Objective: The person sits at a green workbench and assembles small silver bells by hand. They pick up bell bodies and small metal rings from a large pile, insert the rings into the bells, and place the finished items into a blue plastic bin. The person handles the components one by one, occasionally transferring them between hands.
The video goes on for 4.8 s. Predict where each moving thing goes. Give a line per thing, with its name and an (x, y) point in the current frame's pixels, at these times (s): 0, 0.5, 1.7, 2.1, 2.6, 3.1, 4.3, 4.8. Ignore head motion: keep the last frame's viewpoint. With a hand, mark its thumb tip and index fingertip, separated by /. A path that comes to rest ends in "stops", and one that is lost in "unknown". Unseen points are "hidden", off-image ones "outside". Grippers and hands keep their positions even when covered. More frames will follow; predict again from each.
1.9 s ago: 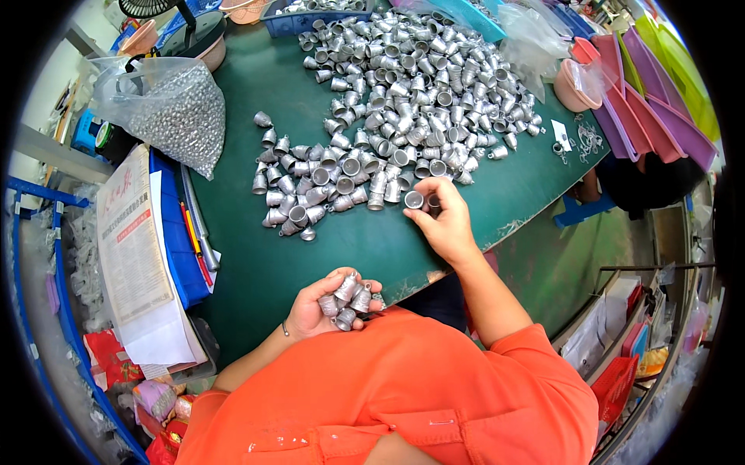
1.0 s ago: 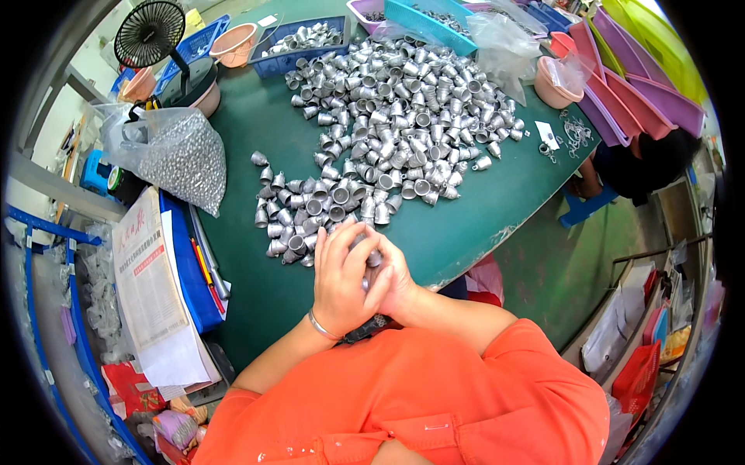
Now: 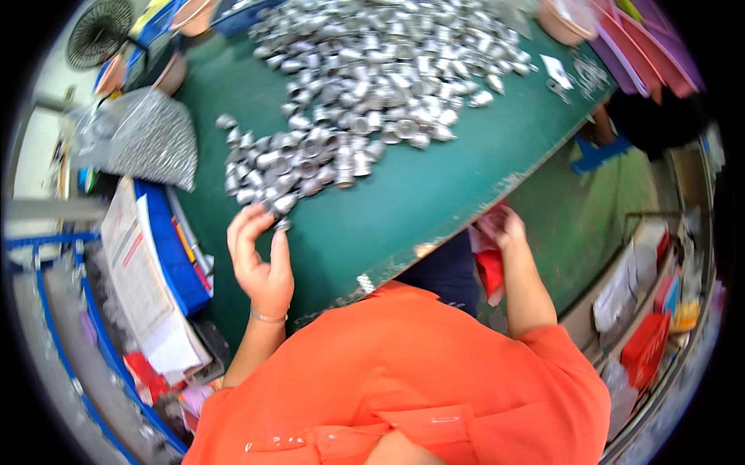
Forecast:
silver bell: hidden hidden (377, 160) (376, 172) (310, 243) hidden hidden hidden
silver bell: hidden hidden hidden hidden hidden (353, 202) (368, 172) hidden
handful of silver bells: hidden hidden hidden hidden hidden (306, 218) (296, 231) (331, 283)
left hand: (276, 233)/(267, 220) (325, 207)/(285, 175) (319, 238)/(288, 204) (312, 243)/(283, 220) (332, 248)/(324, 221) (314, 218)/(298, 209) (279, 213)/(290, 200) (315, 242)/(342, 245)
right hand: (504, 203)/(497, 204) (378, 176)/(356, 163) (411, 179)/(393, 172) (389, 177)/(374, 160) (359, 204)/(341, 193) (361, 211)/(351, 194) (379, 169)/(350, 156) (321, 223)/(316, 211)

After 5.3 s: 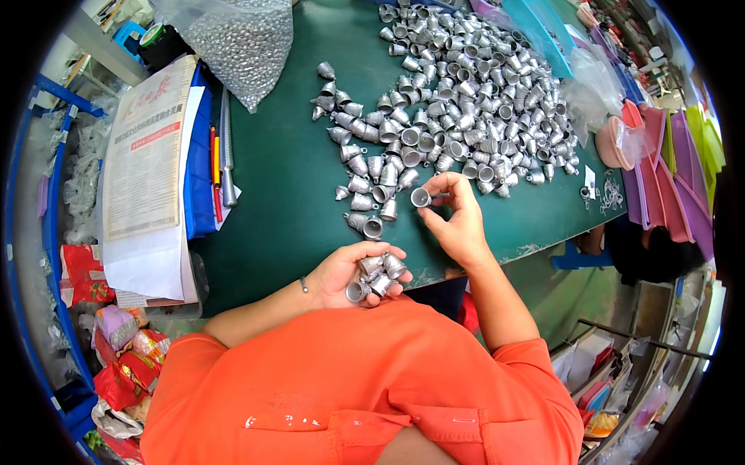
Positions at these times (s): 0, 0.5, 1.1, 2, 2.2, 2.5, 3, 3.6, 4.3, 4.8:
handful of silver bells: (375, 277) (376, 277) (375, 277) (382, 251) (383, 253) (383, 263) (388, 270) stops
silver bell: (421, 198) (450, 192) (431, 199) (444, 165) (473, 20) hidden hidden hidden hidden hidden
silver bell: hidden hidden hidden hidden hidden hidden (413, 182) (428, 194) hidden hidden
left hand: (378, 243)/(401, 254) (379, 244)/(401, 254) (378, 244)/(401, 254) (383, 219)/(402, 227) (384, 220)/(403, 227) (387, 229)/(403, 236) (395, 237)/(410, 246) stops
right hand: (422, 209)/(432, 185) (455, 203)/(446, 174) (426, 216)/(442, 181) (453, 159)/(445, 147) (484, 35)/(480, 27) (472, 71)/(470, 55) (412, 194)/(421, 177) (435, 195)/(430, 180) (473, 7)/(471, 2) (418, 168)/(407, 149)

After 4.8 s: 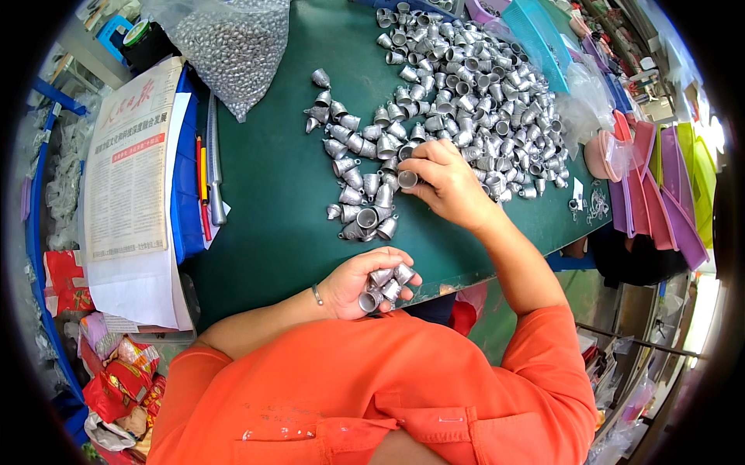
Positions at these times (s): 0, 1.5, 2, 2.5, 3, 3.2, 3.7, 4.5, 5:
handful of silver bells: (385, 287) (386, 296) (386, 295) (385, 294) (371, 243) (411, 253) (497, 300) hidden hidden
silver bell: (407, 179) (419, 224) hidden hidden hidden hidden hidden hidden hidden
silver bell: hidden (397, 229) (444, 247) (433, 227) hidden hidden hidden hidden hidden
silver bell: hidden hidden (391, 229) (416, 229) (423, 224) hidden hidden hidden hidden
silver bell: hidden hidden hidden hidden hidden hidden hidden (354, 229) (348, 245)
silver ring: hidden hidden hidden hidden hidden hidden hidden (367, 234) (389, 239)
left hand: (393, 255)/(407, 262) (402, 268)/(411, 273) (400, 266)/(410, 272) (399, 267)/(409, 272) (368, 228)/(380, 215) (423, 247)/(430, 238) (382, 235)/(388, 232) (348, 245)/(347, 222) (348, 252)/(347, 235)
right hand: (416, 186)/(407, 168) (391, 246)/(391, 214) (442, 232)/(430, 213) (416, 240)/(411, 218) (440, 207)/(401, 200) (426, 206)/(400, 204) (521, 286)/(510, 273) (507, 260)/(511, 255) (390, 242)/(392, 237)

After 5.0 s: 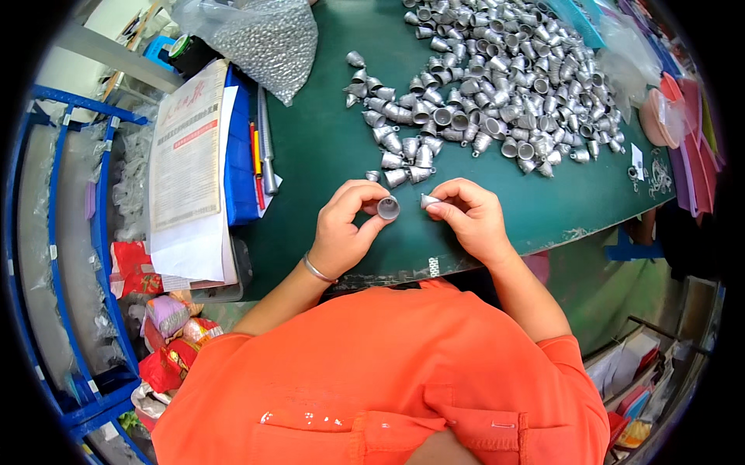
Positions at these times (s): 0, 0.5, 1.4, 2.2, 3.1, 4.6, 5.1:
silver bell: (388, 208) (397, 208) (386, 188) (367, 201) hidden hidden hidden
silver ring: (430, 202) (471, 201) (498, 189) stops
silver bell: (420, 174) (420, 174) (428, 176) (457, 196) hidden hidden hidden
left hand: (389, 215)/(385, 197) (400, 222)/(396, 195) (375, 197)/(387, 166) (364, 204)/(377, 176) (408, 214)/(410, 211) (406, 205)/(428, 226) (414, 215)/(424, 236)
right hand: (430, 206)/(433, 200) (471, 196)/(463, 193) (432, 189)/(433, 168) (467, 194)/(448, 169) (432, 183)/(429, 162) (426, 234)/(405, 241) (414, 187)/(404, 163)

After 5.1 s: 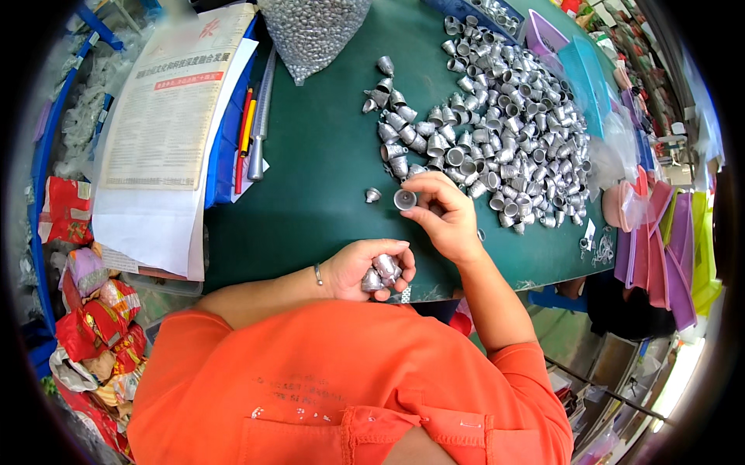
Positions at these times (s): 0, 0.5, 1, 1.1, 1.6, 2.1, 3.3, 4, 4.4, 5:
handful of silver bells: (381, 273) (382, 273) (379, 274) (377, 272) (378, 267) (382, 271) (386, 265) (382, 258) (384, 258) (384, 266)
silver bell: hidden hidden (426, 207) (432, 211) (400, 242) hidden hidden hidden hidden hidden
silver bell: hidden hidden (438, 176) (438, 176) (438, 176) (436, 198) hidden hidden hidden hidden
silver bell: hidden hidden (398, 170) (398, 170) (398, 170) (398, 170) (406, 177) (406, 255) (443, 229) hidden
silver bell: hidden hidden hidden hidden hidden hidden hidden (381, 237) (382, 208) (388, 183)
left hand: (401, 241)/(408, 264) (401, 241)/(416, 258) (396, 242)/(407, 258) (393, 239)/(405, 256) (391, 227)/(414, 247) (393, 245)/(405, 253) (391, 236)/(405, 243) (377, 213)/(409, 235) (383, 231)/(406, 237) (391, 233)/(404, 246)
right hand: (407, 214)/(407, 189) (430, 190)/(430, 177) (422, 213)/(442, 186) (423, 216)/(445, 191) (425, 221)/(415, 214) (429, 208)/(439, 190) (403, 193)/(408, 173) (410, 273)/(404, 244) (459, 220)/(433, 220) (402, 192)/(406, 172)

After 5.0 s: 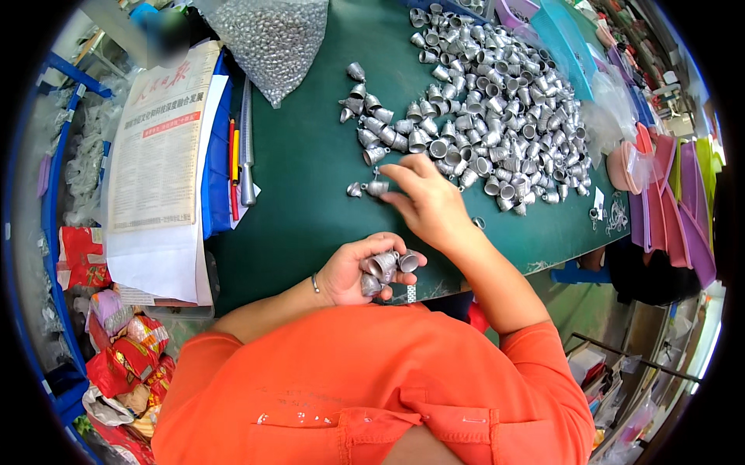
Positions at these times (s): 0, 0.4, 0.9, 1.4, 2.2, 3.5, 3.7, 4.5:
handful of silver bells: (384, 270) (391, 269) (389, 271) (391, 266) (387, 266) (503, 293) hidden hidden
silver bell: (377, 187) (385, 224) hidden hidden hidden hidden hidden hidden
silver bell: (375, 155) (375, 155) (385, 180) (394, 237) hidden hidden hidden hidden
silver bell: hidden (367, 139) (367, 139) (367, 139) (394, 180) hidden hidden hidden
small silver cap: (354, 189) (354, 189) (354, 189) (354, 189) (354, 189) hidden hidden (390, 212)
left hand: (387, 236)/(402, 246) (375, 217)/(417, 238) (387, 234)/(404, 248) (367, 211)/(414, 235) (381, 231)/(400, 240) (385, 208)/(393, 198) (364, 206)/(373, 193) (396, 209)/(395, 203)
right hand: (391, 194)/(391, 174) (397, 205)/(393, 195) (394, 189)/(394, 172) (405, 209)/(388, 210) (395, 190)/(387, 160) (524, 286)/(514, 277) (497, 274)/(489, 270) (472, 225)/(472, 217)

